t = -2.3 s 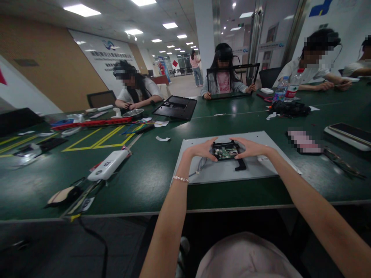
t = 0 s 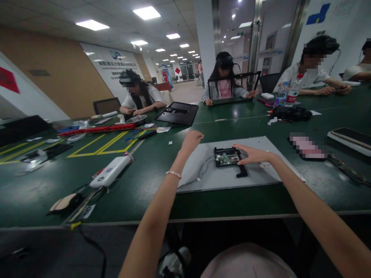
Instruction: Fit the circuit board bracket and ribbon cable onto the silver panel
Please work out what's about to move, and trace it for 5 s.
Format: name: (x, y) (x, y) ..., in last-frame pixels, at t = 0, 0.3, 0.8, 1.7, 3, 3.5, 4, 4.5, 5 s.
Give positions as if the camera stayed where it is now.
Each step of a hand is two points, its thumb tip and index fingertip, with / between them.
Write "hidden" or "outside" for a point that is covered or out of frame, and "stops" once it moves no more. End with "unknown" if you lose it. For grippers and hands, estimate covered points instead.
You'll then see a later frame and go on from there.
white ribbon cable: hidden hidden (230, 145) (249, 158) (246, 165) stops
left hand: (200, 138)/(204, 137) (223, 145)/(225, 146) (226, 143)/(228, 142) (241, 157)/(245, 158) (238, 169)/(248, 168) (239, 169)/(248, 169) (239, 170)/(245, 169) (218, 143)/(222, 139) (170, 147)/(173, 144)
right hand: (239, 164)/(232, 145) (239, 164)/(232, 145) (239, 162)/(232, 142) (246, 155)/(244, 156) (249, 166)/(246, 163) (250, 166)/(245, 167) (248, 168)/(245, 167) (248, 152)/(246, 155) (251, 138)/(248, 140)

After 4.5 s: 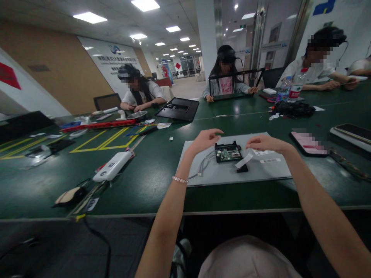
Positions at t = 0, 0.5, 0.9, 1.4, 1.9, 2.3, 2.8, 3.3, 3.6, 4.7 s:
left hand: (218, 139)/(222, 134) (170, 143)/(173, 139) (175, 142)/(176, 140) (174, 143)/(174, 142) (175, 142)/(175, 140) (175, 143)/(175, 144) (172, 142)/(173, 141) (184, 133)/(187, 130) (215, 133)/(218, 135) (220, 143)/(222, 143)
right hand: (248, 147)/(246, 150) (251, 133)/(248, 136) (250, 135)/(247, 137) (251, 134)/(247, 135) (251, 134)/(247, 135) (250, 134)/(247, 135) (250, 135)/(246, 136) (250, 135)/(246, 136) (250, 136)/(246, 138) (258, 137)/(255, 138)

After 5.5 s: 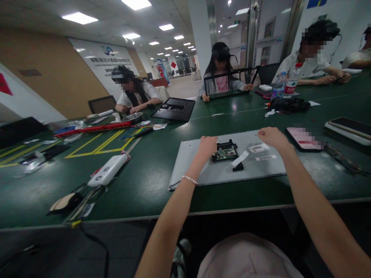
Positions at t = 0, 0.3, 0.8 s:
left hand: (215, 141)/(218, 140) (204, 141)/(206, 141) (203, 147)/(199, 141)
right hand: (261, 135)/(259, 136) (268, 136)/(268, 135) (269, 139)/(269, 139)

